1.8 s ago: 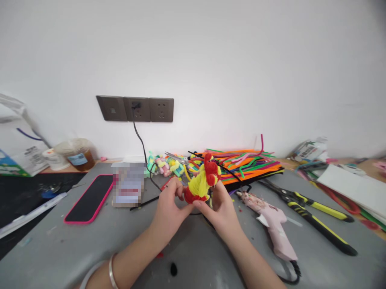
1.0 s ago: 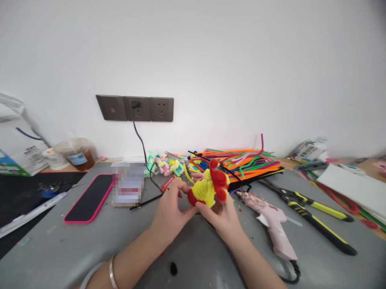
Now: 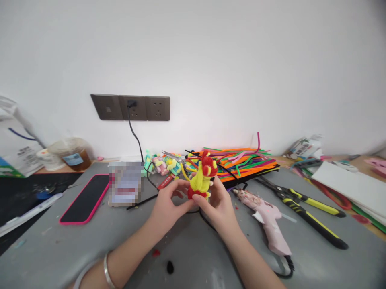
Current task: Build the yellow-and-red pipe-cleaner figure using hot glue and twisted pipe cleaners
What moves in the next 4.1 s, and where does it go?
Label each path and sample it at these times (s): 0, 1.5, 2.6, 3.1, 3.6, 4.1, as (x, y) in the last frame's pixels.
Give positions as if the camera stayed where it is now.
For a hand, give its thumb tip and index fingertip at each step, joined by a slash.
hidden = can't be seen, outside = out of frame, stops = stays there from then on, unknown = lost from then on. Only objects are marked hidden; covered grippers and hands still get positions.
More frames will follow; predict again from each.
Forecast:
yellow-and-red pipe-cleaner figure: (201, 178) (187, 167) (191, 172) (192, 173) (194, 174) (190, 171)
left hand: (198, 199)/(193, 188) (191, 185)/(194, 184) (195, 195)/(189, 186) (195, 196)/(187, 189) (194, 197)/(188, 191) (190, 191)/(182, 185)
right hand: (193, 193)/(198, 179) (207, 182)/(207, 175) (198, 188)/(203, 196) (199, 188)/(206, 198) (197, 189)/(208, 198) (205, 183)/(214, 191)

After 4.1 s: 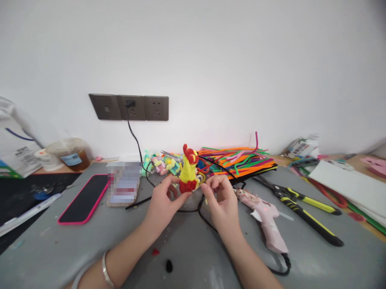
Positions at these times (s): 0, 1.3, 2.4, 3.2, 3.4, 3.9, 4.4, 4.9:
yellow-and-red pipe-cleaner figure: (189, 170) (167, 155) (172, 157) (186, 171) (187, 174) (191, 180) (191, 182) (188, 184)
red pipe cleaner: hidden hidden (237, 144) (243, 181) (232, 174) (222, 176) (220, 178) (218, 179)
black pipe cleaner: (223, 168) (223, 168) (223, 176) (239, 194) (239, 194) (240, 196) (239, 197) (238, 199)
left hand: (189, 190)/(181, 184) (174, 172)/(174, 172) (176, 175)/(177, 172) (190, 192)/(190, 184) (191, 196)/(194, 188) (194, 201)/(196, 187) (192, 203)/(195, 193) (185, 203)/(192, 192)
right hand: (204, 183)/(213, 190) (201, 179)/(198, 169) (204, 180)/(205, 174) (210, 172)/(209, 176) (207, 175)/(206, 179) (200, 178)/(203, 185) (199, 178)/(204, 187) (196, 181)/(200, 187)

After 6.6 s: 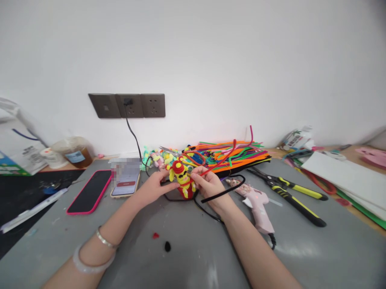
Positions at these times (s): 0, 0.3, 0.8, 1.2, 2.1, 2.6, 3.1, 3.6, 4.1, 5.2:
red pipe cleaner: (217, 165) (211, 166) (206, 154) (174, 154) (166, 167) (168, 182) (172, 182) (177, 180) (176, 179) (169, 169)
black pipe cleaner: (231, 189) (232, 190) (231, 187) (232, 187) (233, 190) (237, 192) (237, 193) (238, 191) (238, 190) (240, 192)
left hand: (180, 184)/(181, 177) (181, 184)/(182, 175) (182, 187)/(183, 180) (181, 186)/(182, 176) (180, 183)/(176, 180) (181, 183)/(178, 184) (180, 183)/(181, 186) (180, 182)/(182, 181) (180, 181)/(181, 179) (173, 175)/(174, 174)
right hand: (192, 172)/(194, 174) (197, 170)/(197, 172) (188, 174)/(190, 175) (188, 175)/(187, 174) (189, 174)/(186, 178) (188, 185)/(189, 179) (187, 182)/(192, 179) (189, 178)/(192, 176) (188, 176)/(190, 175) (194, 170)/(190, 172)

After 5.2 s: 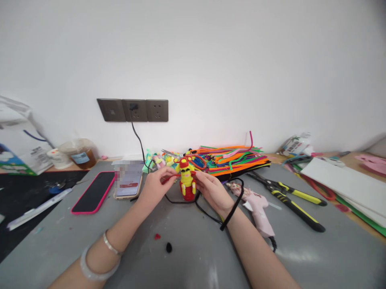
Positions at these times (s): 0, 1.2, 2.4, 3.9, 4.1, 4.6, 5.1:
yellow-and-red pipe-cleaner figure: (186, 180) (188, 180) (186, 179) (184, 182) (184, 183) (183, 182) (169, 164)
red pipe cleaner: (172, 171) (172, 185) (195, 181) (195, 169) (195, 167) (201, 160) (202, 179)
black pipe cleaner: (241, 195) (242, 195) (242, 196) (244, 198) (243, 199) (248, 212) (254, 222)
left hand: (175, 178)/(176, 176) (179, 186)/(183, 182) (188, 193)/(181, 186) (185, 183)/(185, 182) (187, 187)/(186, 180) (185, 184)/(179, 182) (172, 167)/(170, 167)
right hand: (196, 173)/(192, 174) (194, 177)/(195, 177) (188, 185)/(191, 173) (201, 171)/(201, 169) (202, 170)/(202, 167) (222, 164)/(223, 157) (231, 163)/(235, 163)

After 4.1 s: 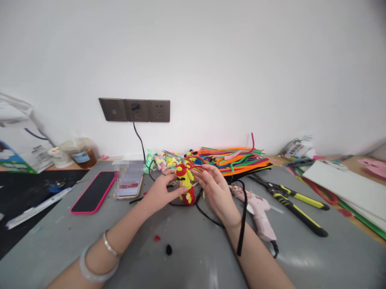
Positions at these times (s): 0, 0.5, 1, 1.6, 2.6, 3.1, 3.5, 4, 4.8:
yellow-and-red pipe-cleaner figure: (185, 184) (184, 183) (170, 165) (173, 169) (180, 174) stops
red pipe cleaner: (196, 168) (202, 161) (203, 180) (217, 210) (181, 201) (176, 184) (162, 175) (159, 163) (158, 163)
black pipe cleaner: (245, 202) (250, 215) (256, 225) (262, 228) (244, 196) (243, 191) (242, 184) (240, 176) (240, 180)
left hand: (188, 188)/(186, 181) (186, 186)/(180, 183) (173, 168)/(171, 168) (179, 174)/(175, 168) (177, 174)/(176, 173) (185, 180)/(183, 188) (169, 165)/(168, 176) (159, 159)/(162, 163) (151, 151)/(153, 155)
right hand: (204, 171)/(203, 168) (223, 166)/(225, 159) (233, 164)/(238, 165) (234, 165)/(238, 163) (194, 156)/(195, 157) (192, 160)/(195, 161) (187, 165)/(187, 166) (182, 168)/(182, 170) (181, 174)/(180, 178)

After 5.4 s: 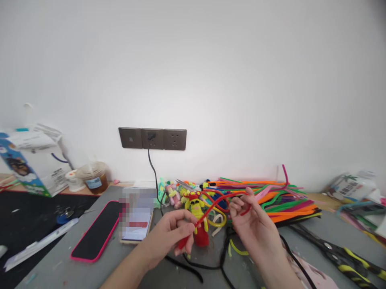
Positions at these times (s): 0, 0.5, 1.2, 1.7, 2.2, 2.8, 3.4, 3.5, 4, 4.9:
red pipe cleaner: (214, 204) (193, 178) (207, 193) (253, 197) (233, 196) stops
black pipe cleaner: (292, 257) (292, 258) (298, 266) (302, 271) (298, 271) (302, 274) (302, 274) (303, 278) (298, 269) (299, 269)
cream pipe cleaner: hidden hidden hidden (219, 230) (216, 231) (213, 225) (205, 233) (201, 220) (190, 217) (208, 204)
left hand: (196, 220)/(194, 226) (174, 198)/(171, 192) (189, 212)/(189, 212) (190, 211)/(191, 210) (182, 203)/(182, 202) (197, 226)/(196, 207) (190, 221)/(193, 224) (186, 212)/(185, 219) (173, 197)/(174, 205) (192, 222)/(188, 218)
right hand: (249, 195)/(248, 191) (226, 204)/(220, 201) (216, 218)/(203, 211) (238, 201)/(235, 197) (222, 216)/(211, 214) (213, 215)/(207, 230) (211, 215)/(201, 221) (217, 212)/(204, 212) (205, 234)/(192, 231) (206, 211)/(207, 220)

